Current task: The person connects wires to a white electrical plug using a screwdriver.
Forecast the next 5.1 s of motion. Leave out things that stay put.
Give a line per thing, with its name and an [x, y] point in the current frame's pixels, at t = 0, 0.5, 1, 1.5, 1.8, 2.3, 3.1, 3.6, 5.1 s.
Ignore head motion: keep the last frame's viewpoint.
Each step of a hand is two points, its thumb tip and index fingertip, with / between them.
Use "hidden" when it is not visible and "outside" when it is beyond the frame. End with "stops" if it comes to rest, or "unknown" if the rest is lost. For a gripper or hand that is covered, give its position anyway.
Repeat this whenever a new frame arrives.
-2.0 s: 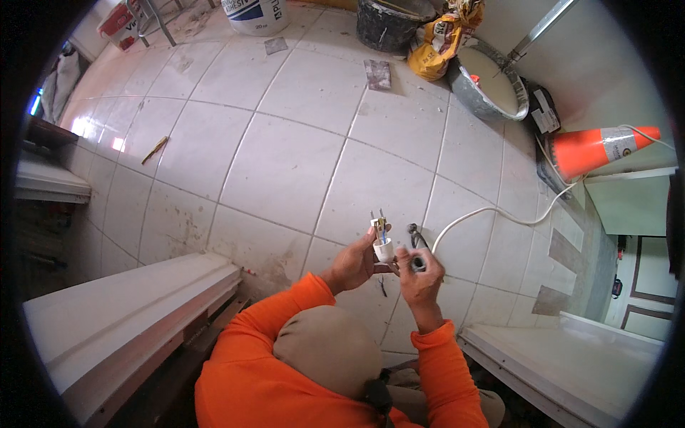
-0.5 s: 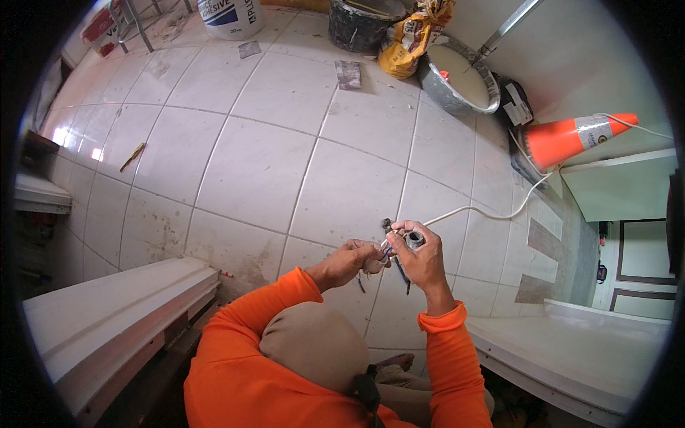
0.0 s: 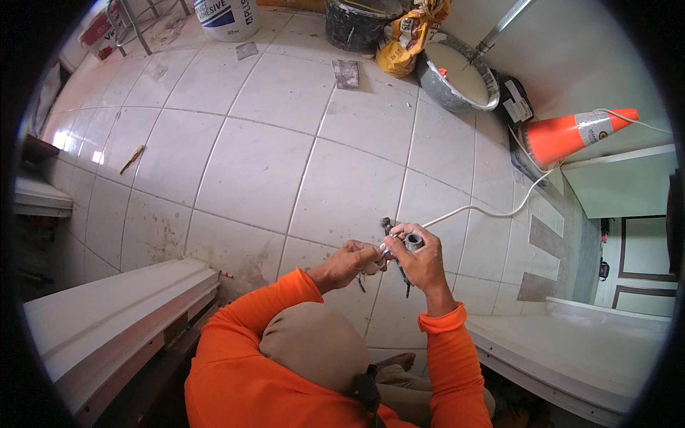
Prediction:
white electrical plug with cord: [384, 251] [376, 260] [373, 258] [384, 265] [386, 269] [385, 274] [388, 278] [393, 270] [402, 262]
screwdriver with silver-grey handle: [412, 246] [409, 254] [407, 250] [419, 263] [423, 266] [426, 269] [429, 273] [438, 257] [442, 256]
left hand: [377, 252]/[383, 266] [374, 254]/[381, 261] [373, 253]/[380, 254] [380, 260]/[388, 267] [385, 267]/[387, 276] [385, 267]/[392, 273] [390, 265]/[395, 269] [398, 259]/[398, 269] [410, 248]/[410, 259]
right hand: [389, 238]/[393, 233] [384, 240]/[388, 234] [390, 253]/[384, 234] [399, 262]/[394, 244] [402, 267]/[397, 249] [402, 269]/[398, 254] [408, 276]/[401, 260] [412, 273]/[410, 258] [420, 270]/[419, 262]

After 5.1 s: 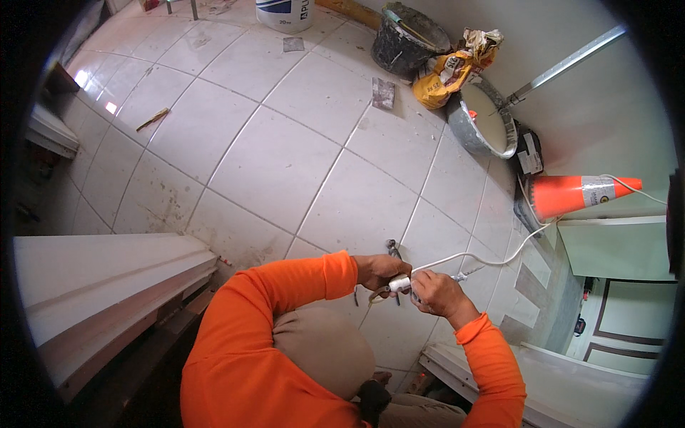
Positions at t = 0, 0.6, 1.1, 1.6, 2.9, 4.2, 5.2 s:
white electrical plug with cord: [401, 284] [405, 282] [402, 281] [396, 285] [399, 289] [395, 285] [378, 285]
screwdriver with silver-grey handle: [441, 285] [439, 285] [438, 290] [426, 298] [424, 303] [423, 293] [408, 287]
left hand: [411, 272]/[409, 283] [412, 273]/[409, 281] [396, 295]/[407, 263] [395, 296]/[409, 256] [395, 297]/[417, 261] [389, 279]/[397, 283] [370, 279]/[380, 287]
right hand: [418, 294]/[419, 287] [422, 289]/[422, 282] [410, 297]/[416, 286] [402, 299]/[408, 291] [400, 302]/[407, 295] [409, 280]/[411, 279] [396, 273]/[395, 269]

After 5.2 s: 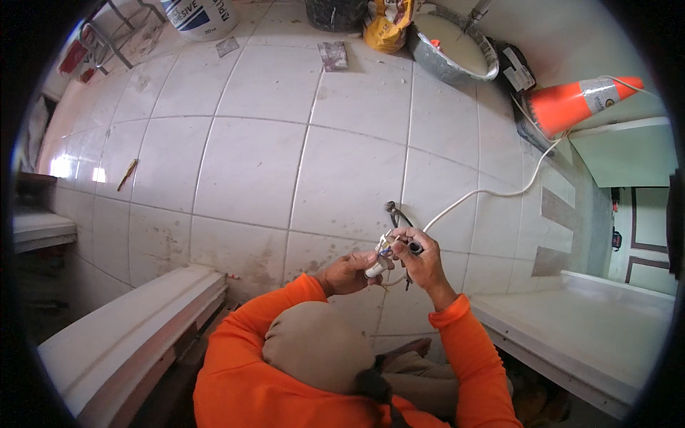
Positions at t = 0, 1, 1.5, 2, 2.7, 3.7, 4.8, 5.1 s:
white electrical plug with cord: [381, 258] [334, 212] [358, 224] [387, 229] [395, 230] [409, 226] stops
screwdriver with silver-grey handle: [413, 253] [390, 269] [372, 281] [432, 267] [433, 244] [441, 249] stops
left hand: [372, 253]/[386, 259] [321, 208]/[340, 206] [347, 228]/[366, 221] [385, 238]/[399, 237] [393, 240]/[411, 231] [412, 237]/[422, 232] stops
right hand: [394, 242]/[396, 236] [351, 263]/[356, 263] [359, 284]/[360, 281] [413, 247]/[415, 241] [409, 234]/[411, 226] [422, 234]/[422, 229] stops

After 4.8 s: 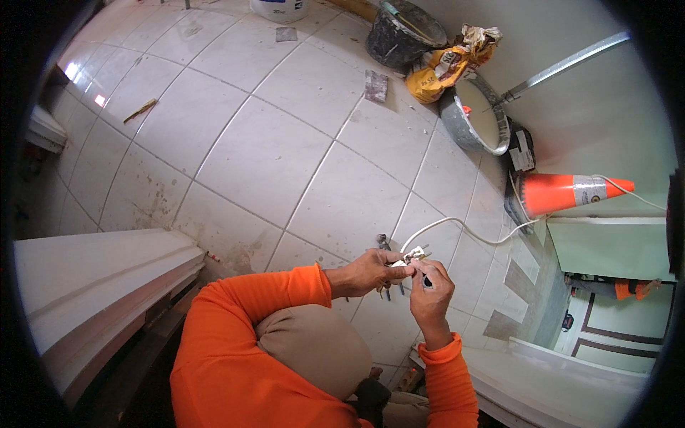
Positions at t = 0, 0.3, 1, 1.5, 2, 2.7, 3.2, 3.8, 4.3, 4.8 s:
screwdriver with silver-grey handle: [427, 282] [428, 282] [423, 283] [452, 287] [480, 291] [426, 284] [422, 286] [420, 284] [416, 289] [415, 294]
left hand: [411, 268]/[417, 267] [413, 269]/[417, 267] [404, 252]/[406, 268] [403, 246]/[407, 263] [404, 252]/[405, 270] [401, 250]/[405, 266] [400, 253]/[405, 269] [400, 258]/[403, 272] [399, 261]/[399, 277] [398, 271]/[403, 280]
right hand: [418, 269]/[416, 261] [418, 270]/[416, 261] [414, 267]/[413, 260] [469, 274]/[480, 256] [496, 299]/[519, 288] [416, 269]/[413, 259] [413, 271]/[411, 262] [407, 272]/[409, 268] [404, 275]/[406, 272] [408, 281]/[407, 275]

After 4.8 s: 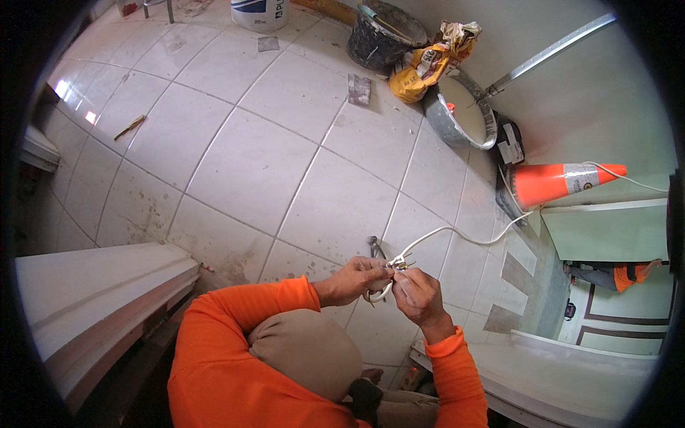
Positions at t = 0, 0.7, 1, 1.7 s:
screwdriver with silver-grey handle: [407, 293] [408, 297] [447, 295] [442, 301]
right hand: [399, 281]/[397, 275] [406, 296]/[404, 272] [478, 301]/[482, 292] [467, 319]/[472, 311]

